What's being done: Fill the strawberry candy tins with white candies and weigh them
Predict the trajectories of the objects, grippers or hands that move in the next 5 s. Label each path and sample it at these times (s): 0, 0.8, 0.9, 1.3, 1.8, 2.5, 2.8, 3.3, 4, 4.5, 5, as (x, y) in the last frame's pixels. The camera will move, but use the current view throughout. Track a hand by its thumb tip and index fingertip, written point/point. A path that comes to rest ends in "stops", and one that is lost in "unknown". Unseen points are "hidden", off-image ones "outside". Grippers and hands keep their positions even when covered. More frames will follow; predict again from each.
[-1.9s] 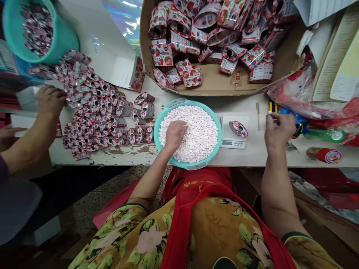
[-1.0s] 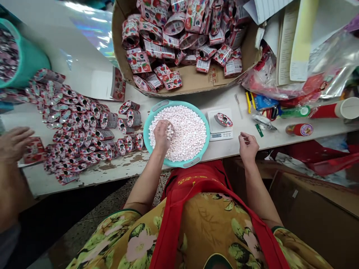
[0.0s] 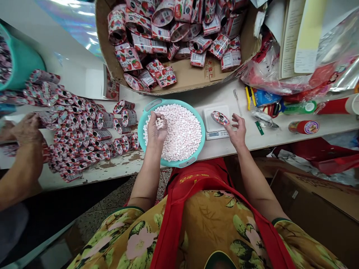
strawberry-print candy tin: (220, 118) (207, 132) (194, 136) (187, 134) (219, 121) (224, 116) stops
strawberry-print candy tin: (166, 76) (166, 76) (166, 76) (166, 76) (166, 76) (166, 67) (197, 131) (198, 167) (178, 141) (178, 137) (173, 137)
left hand: (155, 109)/(159, 115) (148, 108)/(161, 123) (155, 112)/(167, 126) (163, 115)/(170, 127) (166, 109)/(167, 108) (172, 81)/(161, 79) (179, 123)/(181, 120) (184, 130)/(181, 129) (159, 128)/(162, 132) (159, 115)/(163, 126) (156, 121)/(159, 129)
right hand: (224, 125)/(232, 114) (200, 136)/(204, 125) (190, 140)/(190, 130) (183, 139)/(180, 131) (211, 124)/(218, 113) (220, 123)/(231, 110) (198, 138)/(205, 127) (199, 168)/(202, 159) (175, 145)/(174, 136) (172, 141)/(174, 133) (169, 144)/(169, 135)

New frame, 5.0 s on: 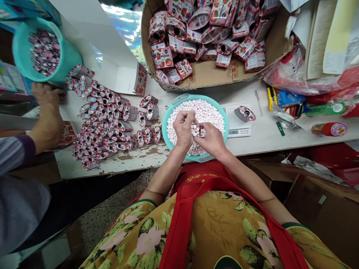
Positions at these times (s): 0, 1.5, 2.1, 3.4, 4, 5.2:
strawberry-print candy tin: (245, 114) (245, 114) (245, 114) (245, 114) (249, 115) (152, 147)
strawberry-print candy tin: (199, 131) (206, 132) (248, 147) (278, 152) (281, 152) (243, 115)
left hand: (194, 110)/(192, 119) (211, 108)/(210, 115) (199, 126)/(198, 125) (244, 112)/(242, 112) (247, 107)/(243, 111) (156, 149)/(154, 150)
right hand: (196, 136)/(196, 128) (196, 134)/(200, 130) (240, 149)/(243, 141) (270, 152)/(275, 147) (273, 150)/(278, 146) (229, 62)/(232, 54)

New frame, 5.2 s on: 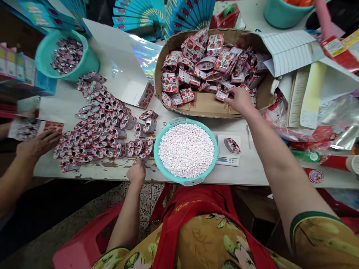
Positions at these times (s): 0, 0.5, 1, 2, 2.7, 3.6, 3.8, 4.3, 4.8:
strawberry-print candy tin: hidden hidden (226, 121) (193, 152) (196, 148) (197, 147) (195, 147) (198, 149) (235, 163)
left hand: (143, 161)/(141, 162) (182, 141)/(178, 133) (192, 139)/(191, 139) (186, 132)/(183, 138) (189, 122)/(188, 131) (195, 122)/(192, 130) (194, 123)/(191, 130) (197, 121)/(193, 128) (213, 131)/(211, 137)
right hand: (225, 99)/(228, 93) (223, 98)/(220, 91) (232, 122)/(234, 112) (187, 156)/(189, 147) (190, 151)/(192, 143) (188, 149)/(191, 143) (187, 150)/(191, 143) (189, 151)/(192, 141) (229, 165)/(234, 155)

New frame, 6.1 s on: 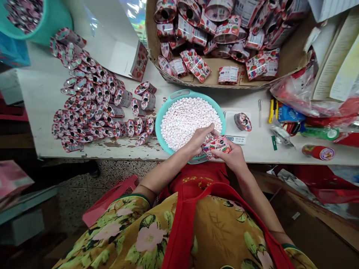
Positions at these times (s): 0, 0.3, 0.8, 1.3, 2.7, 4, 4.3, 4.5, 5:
strawberry-print candy tin: (217, 146) (222, 148) (278, 160) (224, 148) (203, 138) (231, 136) (248, 125) (242, 124) (252, 122)
strawberry-print candy tin: (228, 75) (228, 75) (228, 75) (228, 75) (228, 75) (228, 75) (228, 75) (233, 75) (251, 105)
left hand: (217, 121)/(219, 136) (210, 119)/(209, 127) (193, 112)/(193, 116) (221, 154)/(222, 152) (194, 107)/(205, 115) (204, 113)/(202, 121) (223, 92)/(222, 95) (233, 84)/(235, 69) unknown
right hand: (210, 151)/(215, 145) (216, 157)/(221, 145) (265, 161)/(282, 158) (217, 152)/(223, 143) (202, 130)/(203, 130) (224, 142)/(231, 131) (243, 126)/(250, 123) (239, 126)/(245, 121) (273, 135)/(283, 127)

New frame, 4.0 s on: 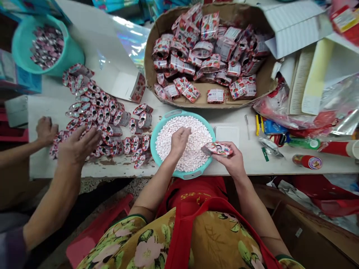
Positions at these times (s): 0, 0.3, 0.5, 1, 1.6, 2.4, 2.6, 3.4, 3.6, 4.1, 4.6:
strawberry-print candy tin: (219, 149) (235, 138) (231, 138) (237, 136) (235, 139) (152, 118) (151, 120) stops
strawberry-print candy tin: (216, 96) (216, 96) (219, 96) (237, 121) (266, 162) (251, 148) (251, 149) (237, 152) (227, 153) (215, 149) (190, 152)
left hand: (194, 130)/(192, 137) (208, 112)/(207, 114) (219, 103)/(220, 92) unknown
right hand: (212, 156)/(218, 146) (231, 140)/(237, 137) (228, 140)/(234, 135) (256, 147)/(264, 140) (260, 160)/(272, 161) (243, 149)/(258, 147) (243, 149)/(258, 147) (228, 153)/(241, 148) (217, 156)/(226, 147) (204, 152)/(211, 143) (185, 155)/(187, 150)

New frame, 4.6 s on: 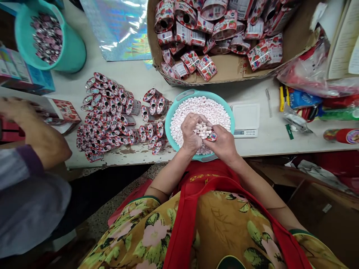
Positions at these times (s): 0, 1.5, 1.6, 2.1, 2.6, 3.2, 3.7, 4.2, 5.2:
strawberry-print candy tin: (209, 134) (219, 131) (220, 132) (219, 133) (267, 149) (278, 153) (276, 149) (280, 146) (222, 137)
left hand: (197, 112)/(199, 122) (217, 99)/(216, 111) (217, 98)/(216, 111) (227, 105)/(221, 117) (223, 127)/(222, 127) (248, 150)/(245, 143) (249, 151)/(246, 145) (251, 137)/(246, 136) (193, 101)/(197, 119)
right hand: (205, 138)/(206, 132) (213, 134)/(214, 127) (213, 134)/(213, 126) (212, 135)/(213, 126) (256, 151)/(263, 142) (270, 153)/(277, 147) (269, 150)/(275, 144) (271, 146)/(280, 141) (216, 139)/(219, 129)

